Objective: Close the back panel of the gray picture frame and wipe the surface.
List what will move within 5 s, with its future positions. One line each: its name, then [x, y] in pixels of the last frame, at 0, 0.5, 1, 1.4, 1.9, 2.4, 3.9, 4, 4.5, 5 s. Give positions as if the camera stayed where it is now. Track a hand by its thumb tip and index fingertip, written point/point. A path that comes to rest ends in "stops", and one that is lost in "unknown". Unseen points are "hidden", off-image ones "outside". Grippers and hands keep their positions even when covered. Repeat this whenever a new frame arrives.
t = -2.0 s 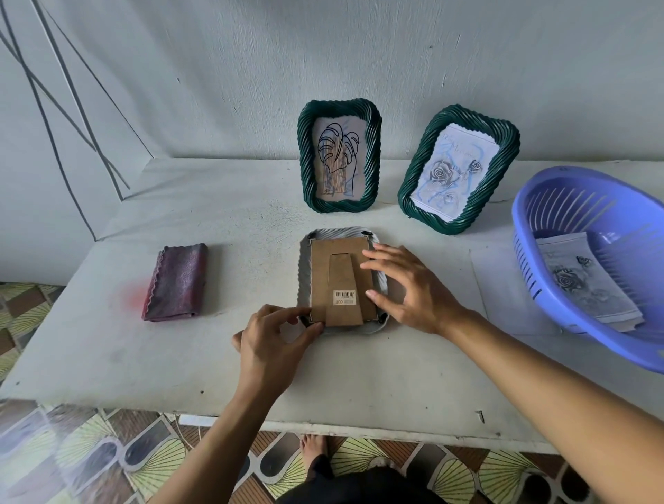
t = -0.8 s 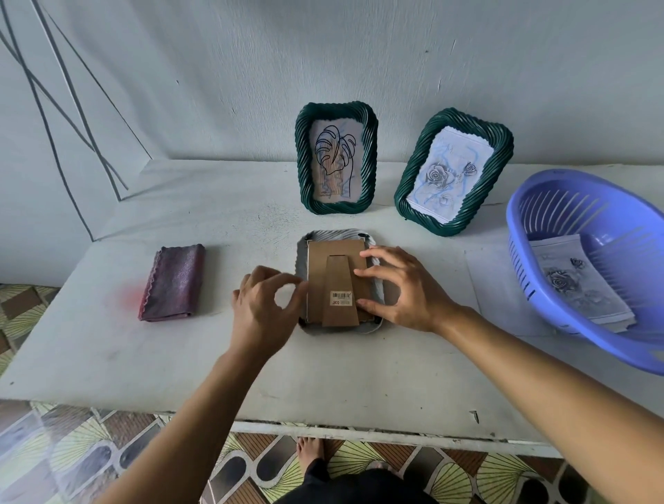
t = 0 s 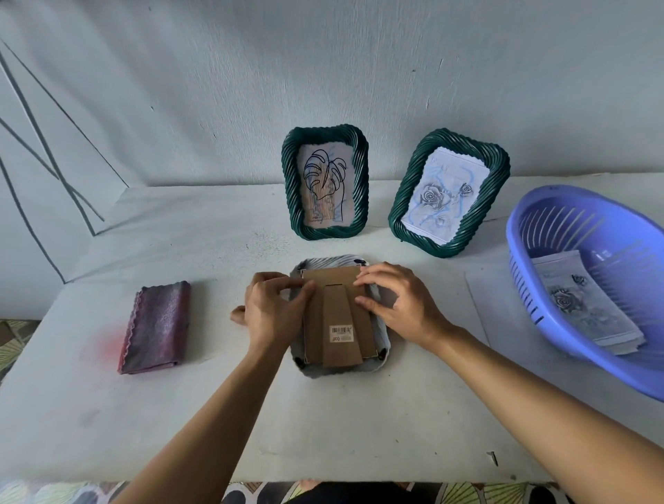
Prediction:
left hand: [310, 278]/[304, 279] [308, 276]/[298, 267] [310, 279]/[303, 279] [309, 276]/[302, 282] [309, 275]/[297, 263] [310, 277]/[300, 262] [312, 275]/[307, 270] [311, 276]/[305, 273] [310, 279]/[304, 271] [301, 308]/[295, 300]
right hand: [357, 297]/[357, 283] [355, 297]/[360, 262] [359, 278]/[359, 264] [353, 281]/[360, 263] [353, 282]/[359, 261] [352, 283]/[357, 261] [352, 284]/[357, 265] [352, 284]/[356, 265] [353, 284]/[364, 265] [363, 298]/[369, 282]

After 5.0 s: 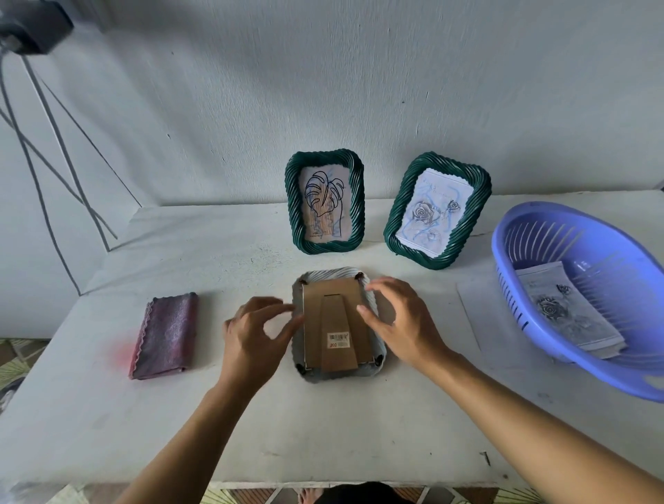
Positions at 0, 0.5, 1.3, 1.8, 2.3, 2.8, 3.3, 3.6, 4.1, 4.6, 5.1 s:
left hand: [302, 315]/[296, 309] [310, 374]/[304, 370] [311, 367]/[313, 365] [319, 361]/[307, 355] [314, 360]/[306, 358] [317, 363]/[307, 364] [312, 359]/[305, 367] [311, 364]/[305, 366] [311, 362]/[305, 363] [313, 367]/[304, 365] [304, 373]/[300, 371]
right hand: [361, 306]/[366, 291] [372, 356]/[383, 349] [373, 363]/[379, 359] [371, 362]/[376, 351] [369, 363]/[372, 353] [367, 366]/[380, 355] [368, 366]/[381, 363] [368, 364]/[376, 358] [363, 364]/[368, 351] stops

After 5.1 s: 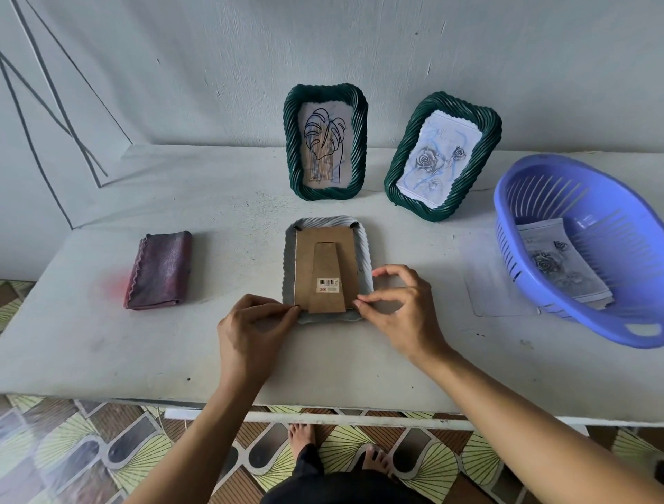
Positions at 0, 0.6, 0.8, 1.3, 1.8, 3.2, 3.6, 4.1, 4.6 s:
gray woven picture frame: [328, 269] [329, 264] [329, 263] [330, 264] [332, 237] [306, 268] stops
folded purple-pink cloth: [160, 270] [160, 270] [160, 270] [160, 270] [160, 270] [160, 270] [162, 268] [162, 270] [262, 246]
left hand: [296, 311]/[292, 309] [302, 284]/[298, 280] [300, 287]/[298, 283] [303, 288]/[297, 270] [351, 251]/[342, 224] [257, 268]/[266, 250] [159, 262]/[150, 248] [166, 265]/[155, 231] [248, 236]/[245, 210]
right hand: [354, 302]/[358, 294] [351, 272]/[368, 258] [350, 271]/[371, 255] [362, 263]/[372, 256] [364, 223]/[358, 216] [343, 253]/[349, 250] [338, 253]/[346, 245] [339, 253]/[342, 242] [315, 231]/[320, 225]

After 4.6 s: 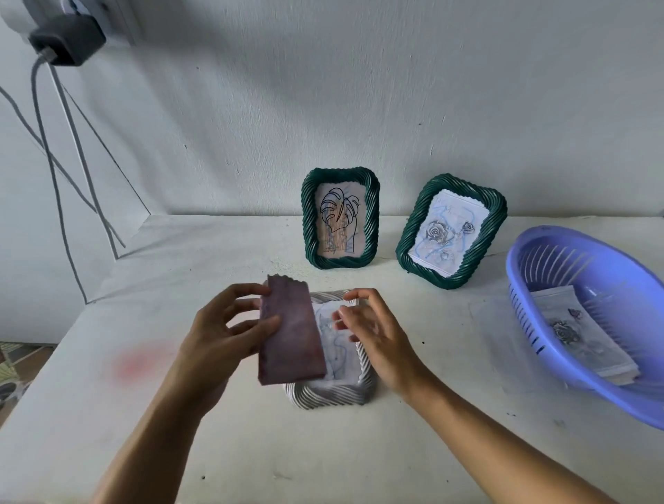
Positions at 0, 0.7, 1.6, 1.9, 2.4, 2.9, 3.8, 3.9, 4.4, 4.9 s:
folded purple-pink cloth: [289, 331] [345, 330] [314, 317] [309, 320] [349, 342] [313, 331] [343, 343] [344, 327] [360, 352] [304, 308]
left hand: [276, 323]/[271, 293] [306, 339]/[304, 316] [294, 362]/[291, 322] [297, 368]/[290, 322] [303, 369]/[295, 320] stops
right hand: [339, 312]/[343, 304] [354, 316]/[359, 293] [332, 332]/[319, 314] [325, 339]/[308, 325] [364, 349]/[351, 347] [330, 344]/[309, 335] [359, 346]/[345, 347] [358, 332]/[344, 331] [370, 343]/[361, 354] [320, 318]/[304, 311]

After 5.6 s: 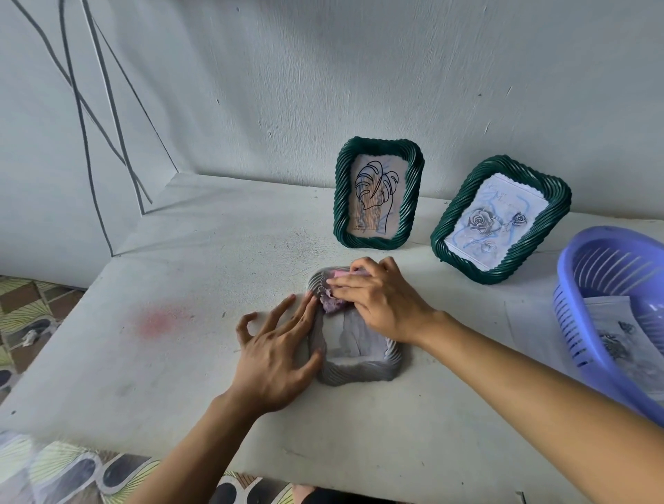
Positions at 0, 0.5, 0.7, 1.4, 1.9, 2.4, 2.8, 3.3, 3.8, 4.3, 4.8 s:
folded purple-pink cloth: [334, 292] [373, 329] [345, 350] [334, 306] [325, 278] [337, 289] [345, 304] [333, 276] [268, 267] [222, 294] [222, 296]
left hand: [322, 346]/[317, 294] [320, 344]/[316, 293] [321, 344]/[316, 296] [323, 344]/[318, 293] [311, 287]/[325, 288] [307, 287]/[298, 273] [324, 290]/[315, 282] [325, 283]/[307, 245] [259, 267]/[268, 245] [208, 294]/[221, 270] [209, 299]/[223, 272]
right hand: [354, 294]/[334, 290] [390, 325]/[376, 332] [366, 348]/[340, 350] [352, 307]/[331, 303] [321, 298]/[324, 283] [318, 310]/[329, 299] [348, 301]/[348, 287] [339, 280]/[348, 257] [330, 268]/[330, 245] [373, 288]/[385, 269] [381, 288]/[386, 277]

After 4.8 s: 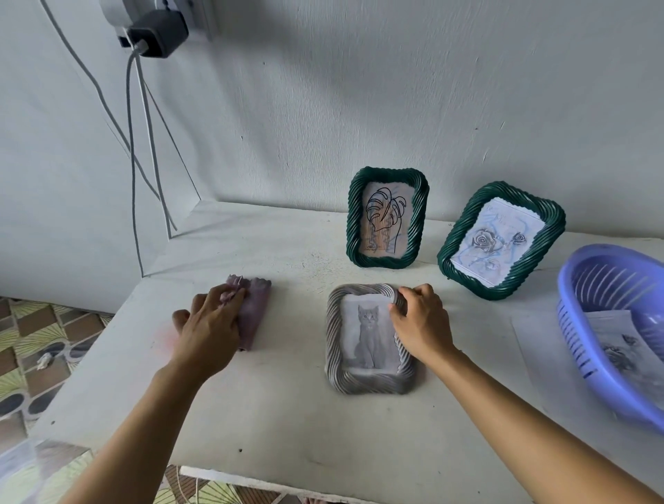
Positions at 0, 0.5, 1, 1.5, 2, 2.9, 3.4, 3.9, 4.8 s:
gray woven picture frame: [370, 337] [370, 338] [368, 314] [308, 243] [277, 190] [286, 223] [284, 222] [282, 212] [286, 212]
left hand: [234, 315]/[245, 290] [348, 322]/[331, 312] [330, 298]/[327, 278] [270, 232]/[267, 203] [247, 193]/[241, 167] [254, 217]/[254, 201] [258, 211]/[257, 207] [254, 193]/[255, 185] [258, 209]/[248, 188]
right hand: [393, 304]/[397, 294] [393, 302]/[396, 291] [397, 280]/[402, 264] [338, 209]/[345, 189] [306, 172]/[311, 151] [312, 199]/[314, 194] [309, 197]/[313, 194] [310, 183]/[313, 179] [315, 193]/[318, 184]

